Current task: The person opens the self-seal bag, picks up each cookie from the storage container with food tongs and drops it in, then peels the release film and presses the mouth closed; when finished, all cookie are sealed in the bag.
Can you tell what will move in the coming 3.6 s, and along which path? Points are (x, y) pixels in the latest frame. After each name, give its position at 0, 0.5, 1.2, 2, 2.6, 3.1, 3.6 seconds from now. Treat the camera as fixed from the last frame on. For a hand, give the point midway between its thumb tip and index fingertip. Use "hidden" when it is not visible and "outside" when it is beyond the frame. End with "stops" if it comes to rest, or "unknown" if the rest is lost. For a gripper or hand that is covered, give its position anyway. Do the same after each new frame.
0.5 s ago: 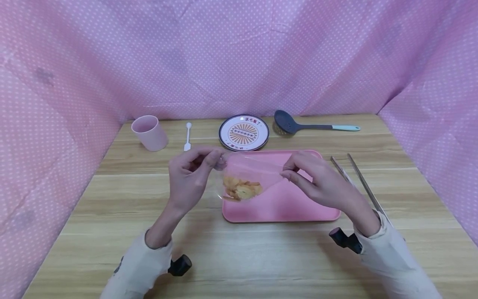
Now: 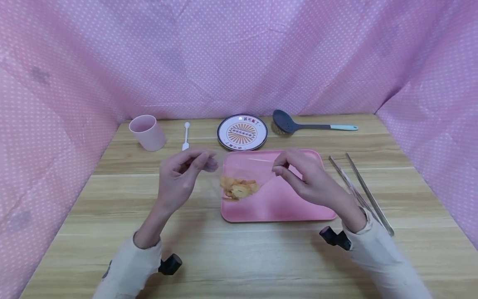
clear self-seal bag of cookies: (239, 179) (221, 184) (200, 198) (197, 188) (197, 185) stops
left hand: (207, 156) (184, 167) (163, 181) (168, 164) (174, 158) stops
right hand: (274, 174) (254, 176) (232, 190) (222, 165) stops

